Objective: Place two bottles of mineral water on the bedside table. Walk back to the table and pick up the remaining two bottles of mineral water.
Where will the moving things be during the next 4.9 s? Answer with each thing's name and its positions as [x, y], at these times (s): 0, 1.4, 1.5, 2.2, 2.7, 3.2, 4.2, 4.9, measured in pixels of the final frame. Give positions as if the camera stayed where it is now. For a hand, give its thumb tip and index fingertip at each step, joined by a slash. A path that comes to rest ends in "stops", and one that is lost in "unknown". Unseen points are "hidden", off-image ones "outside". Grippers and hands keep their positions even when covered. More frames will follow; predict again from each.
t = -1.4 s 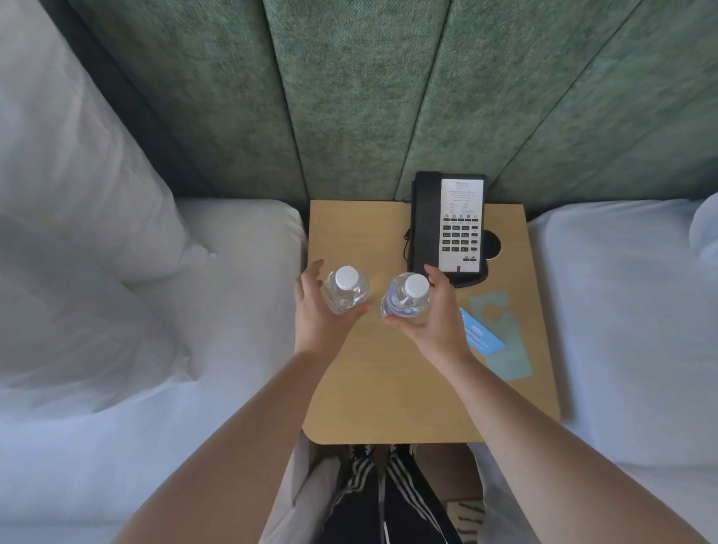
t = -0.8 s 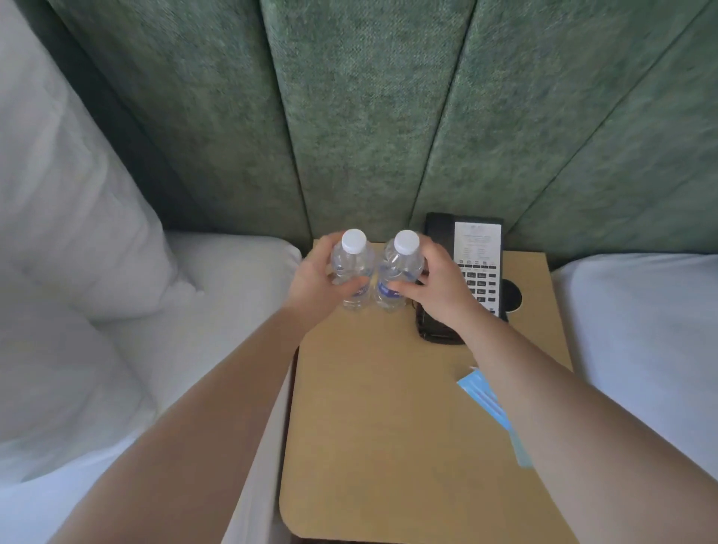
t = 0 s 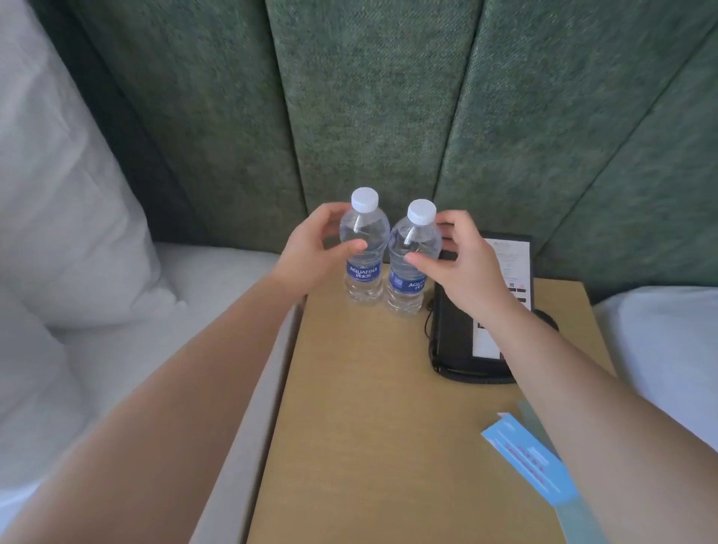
clear water bottle with blue label: [365, 246] [440, 59] [440, 59] hidden hidden hidden hidden hidden
clear water bottle with blue label: [413, 256] [561, 70] [561, 70] hidden hidden hidden hidden hidden
left hand: [363, 247]/[354, 214] outside/[641, 257] outside unknown
right hand: [405, 256]/[427, 224] outside unknown

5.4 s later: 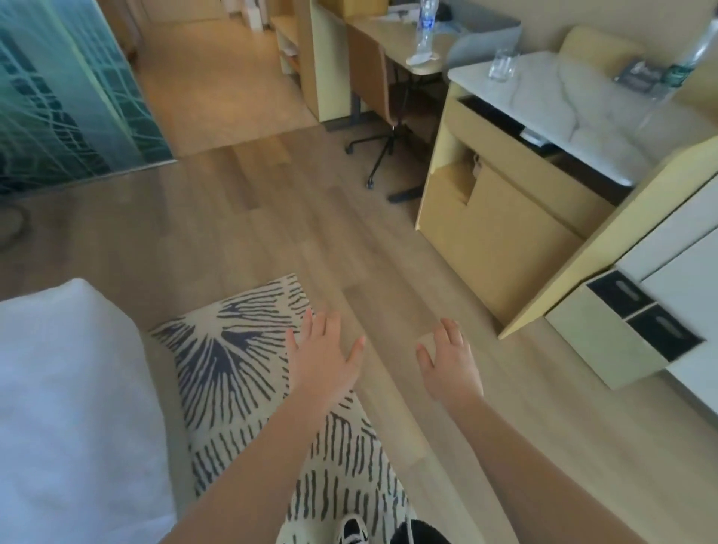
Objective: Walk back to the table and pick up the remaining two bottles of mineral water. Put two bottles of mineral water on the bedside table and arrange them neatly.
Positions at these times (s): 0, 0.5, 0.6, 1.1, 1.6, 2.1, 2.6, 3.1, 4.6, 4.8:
clear water bottle with blue label: hidden [425, 8] [425, 8] [425, 8] [425, 8] [425, 8] [425, 8] [426, 6] [376, 49] [377, 74]
clear water bottle with blue label: [426, 22] [426, 22] [426, 22] [426, 22] [426, 22] [426, 22] [426, 22] [430, 20] [349, 66] [344, 89]
left hand: [360, 331]/[333, 303] [357, 186]/[337, 173] [360, 159]/[343, 147] [353, 77]/[340, 70] [355, 25]/[351, 18] [386, 16]/[387, 9] outside [429, 4]/outside [364, 35]/[387, 46] [365, 60]/[388, 70]
right hand: [420, 343]/[434, 323] [389, 190]/[398, 182] [388, 164]/[397, 157] [380, 91]/[389, 86] [375, 38]/[387, 36] [405, 32]/[416, 34] [416, 6]/[438, 5] [422, 4]/outside [360, 39]/[353, 46] [356, 61]/[346, 70]

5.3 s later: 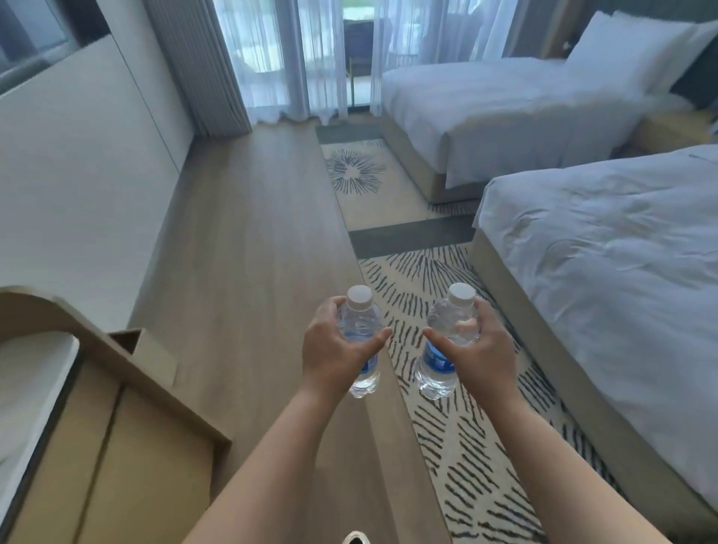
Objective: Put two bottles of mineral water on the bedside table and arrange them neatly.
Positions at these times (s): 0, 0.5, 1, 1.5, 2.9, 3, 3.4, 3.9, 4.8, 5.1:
clear water bottle with blue label: [361, 340] [371, 205] [392, 137] [429, 101] [589, 61] [596, 62] [642, 64] [682, 64] [706, 93] [704, 98]
clear water bottle with blue label: [447, 340] [418, 216] [431, 142] [461, 102] [611, 71] [618, 72] [666, 72] [705, 73] outside [717, 103]
left hand: [391, 331]/[355, 303] [388, 191]/[368, 182] [406, 124]/[391, 120] [440, 93]/[432, 88] [598, 56]/[596, 50] [605, 56]/[604, 50] [652, 58]/[649, 54] [693, 59]/[690, 55] [716, 90]/[710, 86] [713, 95]/[707, 92]
right hand: [422, 333]/[453, 300] [403, 203]/[422, 193] [421, 130]/[437, 124] [455, 88]/[469, 90] [611, 59]/[626, 61] [618, 60]/[633, 62] [664, 63]/[680, 63] [702, 66]/[717, 63] [715, 91]/outside [713, 96]/outside

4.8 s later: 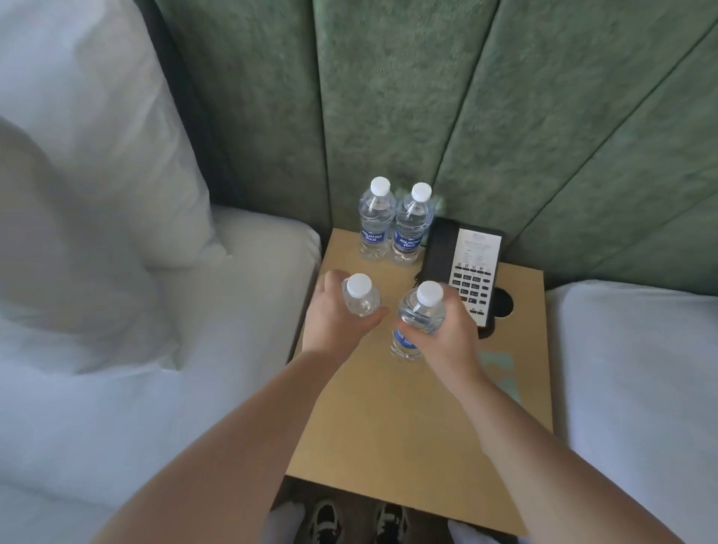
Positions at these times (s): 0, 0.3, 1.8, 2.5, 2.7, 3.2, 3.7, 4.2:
clear water bottle with blue label: [377, 218] [377, 218] [377, 218] [377, 218] [377, 218] [379, 197] stops
clear water bottle with blue label: [413, 223] [413, 223] [413, 223] [413, 223] [413, 223] [415, 205] stops
clear water bottle with blue label: [358, 303] [355, 295] [367, 249] [370, 247] stops
clear water bottle with blue label: [417, 320] [411, 312] [405, 260] [408, 255] [409, 251] stops
left hand: [386, 310]/[351, 282] [382, 303]/[348, 277] [367, 248]/[366, 219] [370, 243]/[364, 219] [375, 239]/[371, 214] [370, 204]/[370, 200] [357, 210]/[348, 200] [384, 250]/[372, 219]
right hand: [393, 324]/[425, 289] [389, 316]/[419, 285] [402, 269]/[409, 229] [398, 258]/[418, 231] [399, 251]/[417, 222] [422, 214]/[426, 199] [432, 223]/[438, 210] [403, 254]/[419, 221]

